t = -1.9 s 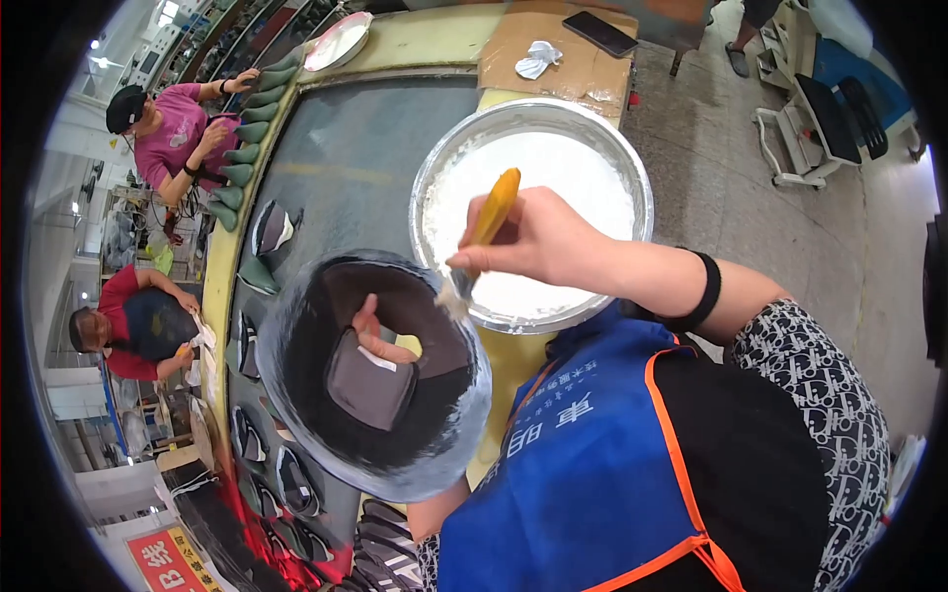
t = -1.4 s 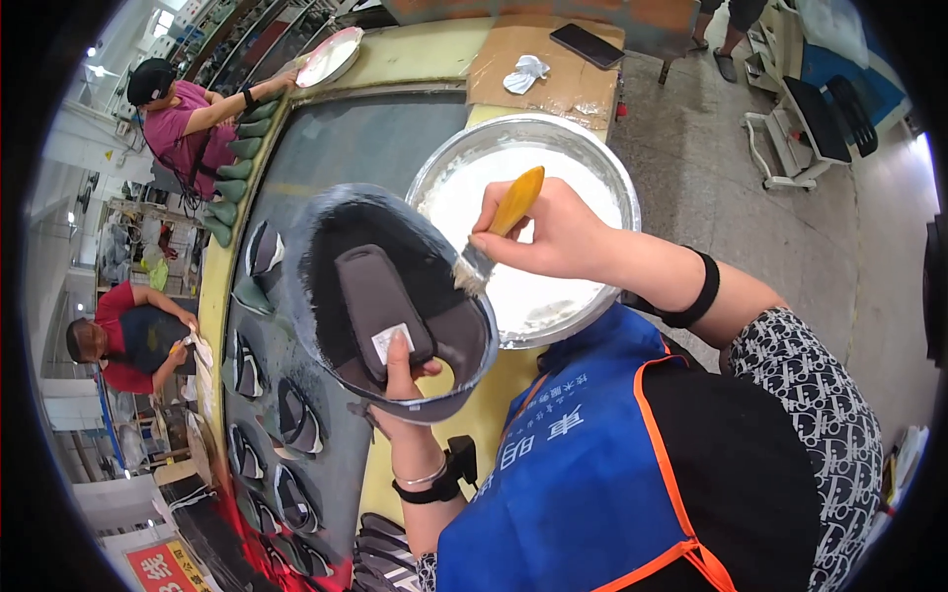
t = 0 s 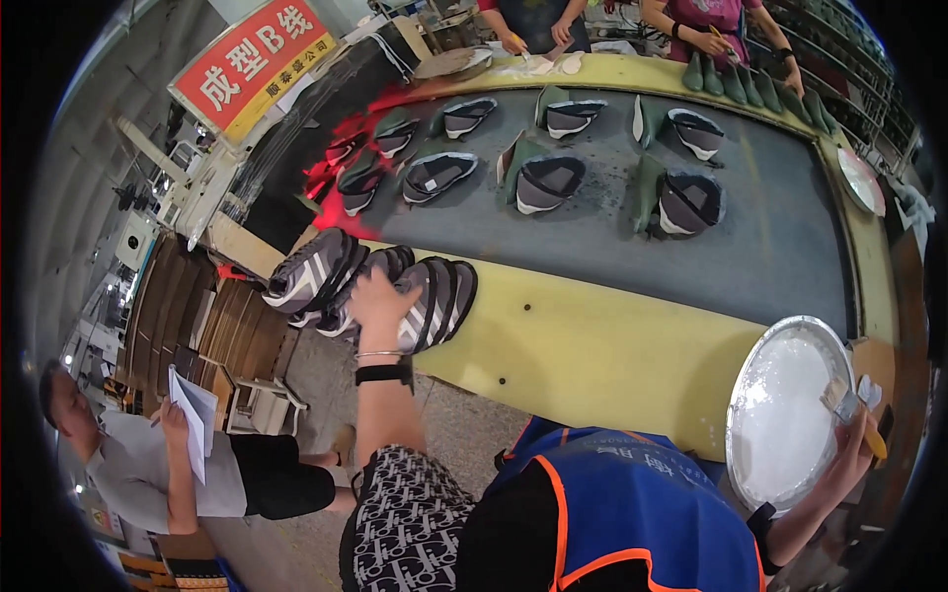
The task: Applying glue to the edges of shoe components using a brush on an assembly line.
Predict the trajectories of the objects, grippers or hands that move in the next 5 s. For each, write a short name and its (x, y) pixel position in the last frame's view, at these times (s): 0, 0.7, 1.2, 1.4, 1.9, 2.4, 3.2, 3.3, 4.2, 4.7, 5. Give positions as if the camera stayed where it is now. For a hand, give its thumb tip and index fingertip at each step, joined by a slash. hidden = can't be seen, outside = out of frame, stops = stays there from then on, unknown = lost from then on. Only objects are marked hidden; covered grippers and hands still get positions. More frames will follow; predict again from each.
yellow-handled glue brush: (856, 417) (873, 408) (867, 393) (843, 399) (804, 444) (813, 446) (833, 415) (830, 429) (858, 417) (828, 414) (829, 412)
gray striped shoe upper: (419, 303) (549, 312) (555, 297) (566, 241) (648, 280) (717, 388) (721, 377) (721, 360) (744, 335) (732, 307) (707, 351)
gray striped shoe upper: (440, 303) (565, 320) (555, 290) stops
gray striped shoe upper: (453, 303) (581, 318) hidden hidden hidden hidden hidden hidden hidden hidden hidden
gray striped shoe upper: (465, 303) (594, 316) hidden hidden hidden hidden hidden hidden hidden hidden hidden
left hand: (422, 294)/(382, 271) (509, 352)/(535, 294) (499, 309)/(519, 272) (532, 285)/(527, 219) (638, 293)/(653, 281) (718, 379)/(721, 401) (743, 381)/(756, 367) (740, 373)/(751, 361) (751, 386)/(751, 383) (757, 356)/(750, 359) (756, 353)/(763, 342)
right hand: (861, 420)/(861, 410) (865, 409)/(872, 392) (861, 400)/(865, 380) (843, 398)/(848, 385) (799, 440)/(806, 441) (804, 444)/(809, 447) (828, 416)/(833, 419) (826, 420)/(829, 426) (851, 406)/(847, 414) (819, 408)/(820, 426) (817, 407)/(827, 411)

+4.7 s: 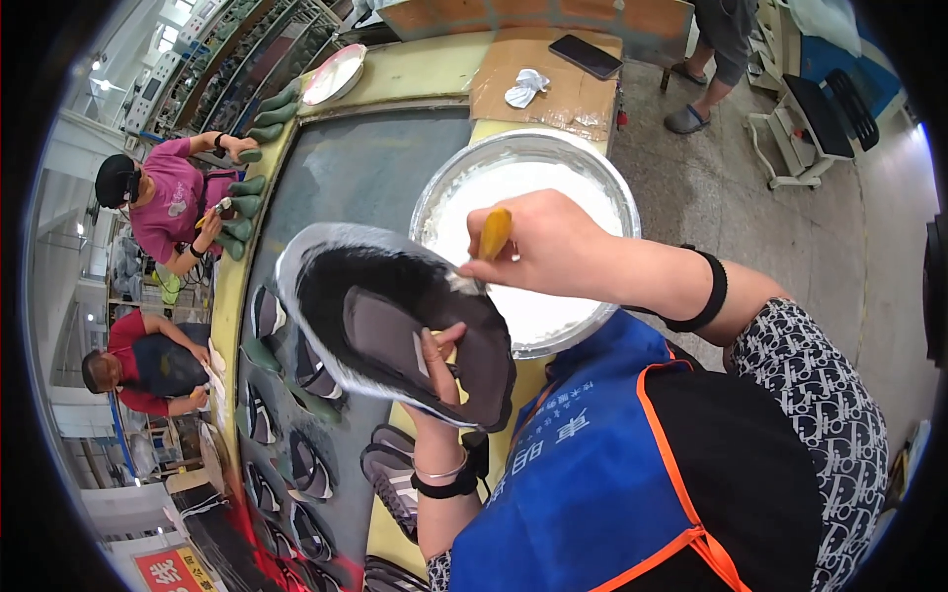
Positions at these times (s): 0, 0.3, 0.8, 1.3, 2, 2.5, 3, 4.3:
yellow-handled glue brush: (484, 250) (471, 268) (481, 286) (475, 270) (553, 180) (557, 182) (530, 196) (528, 238)
gray striped shoe upper: (397, 326) (443, 350) (407, 398) (375, 390) (346, 331) (291, 258) stops
gray striped shoe upper: (390, 482) (390, 482) (390, 482) (390, 482) (390, 482) (390, 482) (412, 488) (447, 361)
left hand: (426, 332)/(437, 327) (425, 331)/(420, 312) (353, 351)/(339, 325) (375, 346)/(349, 325) (352, 342)/(354, 328) (301, 377)/(316, 352) (431, 528)/(387, 493) (419, 373)/(436, 352)
right hand: (469, 276)/(500, 258) (458, 299)/(472, 269) (476, 318)/(503, 305) (454, 294)/(472, 275) (549, 161)/(544, 164) (558, 163)/(551, 163) (524, 186)/(520, 185) (517, 252)/(519, 241)

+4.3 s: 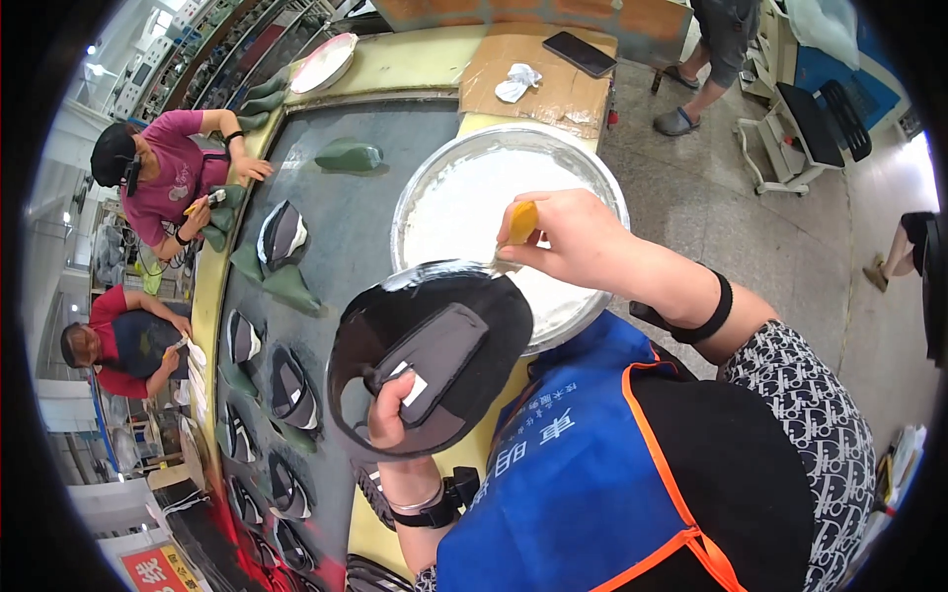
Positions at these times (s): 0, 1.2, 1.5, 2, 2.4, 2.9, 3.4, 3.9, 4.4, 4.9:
yellow-handled glue brush: (515, 235) (518, 190) (522, 246) (487, 227) (477, 253) (465, 277) (495, 293) (502, 219) (535, 209) (535, 196)
gray striped shoe upper: (428, 360) (419, 351) (416, 336) (419, 325) (382, 313) (434, 410) (412, 404) (312, 351) (271, 375) (271, 375)
left hand: (400, 371)/(417, 350) (394, 371)/(406, 343) (396, 369)/(371, 352) (425, 364)/(431, 352) (401, 346)/(402, 331) (380, 369)/(363, 342) (329, 374)/(300, 356) (354, 366)/(344, 352) (334, 357)/(342, 342) outside/(460, 534)
right hand: (504, 249)/(506, 239) (495, 201)/(502, 190) (498, 256)/(509, 261) (471, 240)/(487, 238) (456, 278)/(476, 260) (448, 300)/(481, 284) (466, 317)/(489, 324) (480, 228)/(488, 221) (523, 208)/(524, 206) (513, 196)/(525, 192)

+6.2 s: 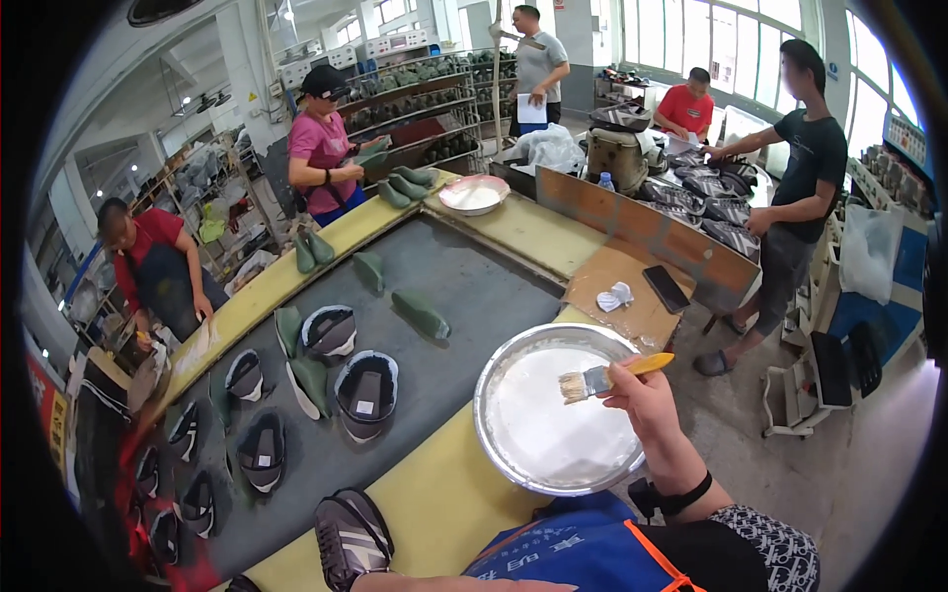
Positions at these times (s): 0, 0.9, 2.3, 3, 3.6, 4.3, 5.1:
yellow-handled glue brush: (613, 376) (591, 381) (622, 407) (592, 400) (607, 390) (610, 392) (581, 400)
gray striped shoe upper: (351, 540) (353, 540) (318, 465) (370, 472) (433, 442) (456, 460) (485, 459)
left hand: outside (361, 570)/(339, 533) (314, 493)/(298, 463) (391, 508)/(370, 477) (427, 469)/(427, 448) (433, 479)/(444, 466) (447, 475)/(459, 457)
right hand: (617, 366)/(612, 365) (598, 367)/(581, 371) (624, 397)/(614, 395) (585, 409)/(592, 402) (593, 397)/(600, 388) (592, 400)/(599, 394) (569, 408)/(575, 401)

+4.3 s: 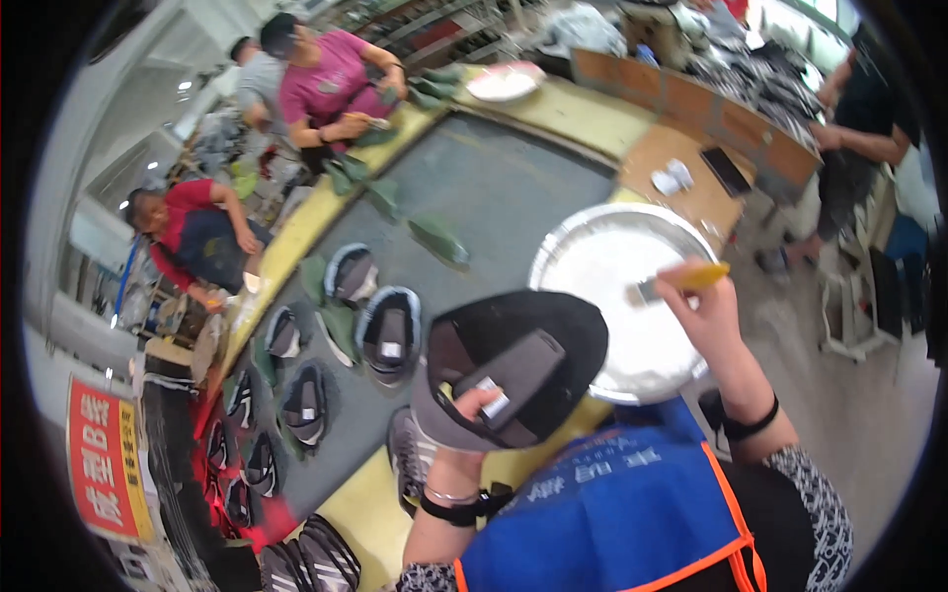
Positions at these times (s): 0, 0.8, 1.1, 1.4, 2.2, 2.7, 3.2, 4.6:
yellow-handled glue brush: (675, 284) (644, 293) (644, 273) (636, 307) (617, 285) (603, 302) (637, 306) (694, 260)
gray striped shoe upper: (510, 369) (523, 371) (530, 355) (517, 333) (511, 311) (500, 335) (460, 376) (390, 219)
left hand: (488, 391)/(500, 375) (503, 385)/(515, 363) (514, 376)/(513, 355) (516, 360)/(513, 341) (518, 335)/(519, 324) (506, 321)/(506, 305) (454, 315)/(442, 275) (387, 340)/(404, 327)
right hand: (657, 293)/(664, 286) (632, 302)/(638, 293) (633, 279)/(641, 280) (622, 308)/(628, 314) (601, 298)/(623, 290) (586, 314)/(609, 307) (614, 313)/(626, 332) (697, 250)/(689, 248)

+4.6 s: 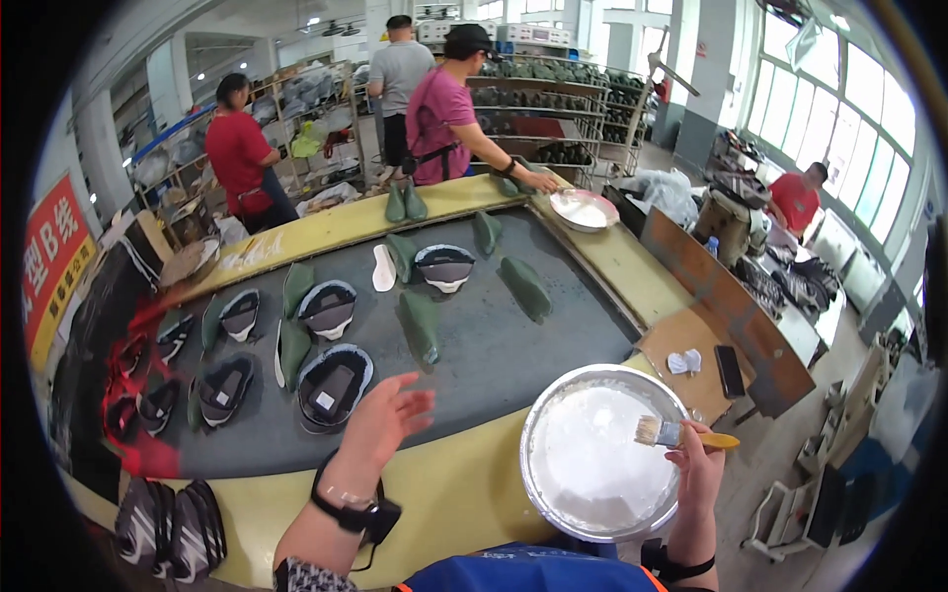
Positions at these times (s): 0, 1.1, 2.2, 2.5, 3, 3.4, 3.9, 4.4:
yellow-handled glue brush: (684, 435) (631, 457) (681, 434) (655, 445) (637, 443) (649, 429) (655, 435) (653, 415)
gray striped shoe upper: hidden (380, 462) (483, 430) (500, 464) (523, 470) (519, 456) (535, 448) (552, 434)
left hand: (391, 382)/(410, 379) (368, 469)/(352, 441) (465, 440)/(467, 416) (467, 456)/(486, 458) (488, 456)/(509, 458) (489, 450)/(500, 451) (499, 459)/(507, 442) (535, 464)/(540, 460)
right hand: (691, 428)/(685, 424) (621, 458)/(630, 453) (660, 435)/(667, 430) (638, 448)/(647, 446) (621, 447)/(628, 443) (638, 431)/(640, 434) (643, 430)/(640, 441) (642, 417)/(643, 421)

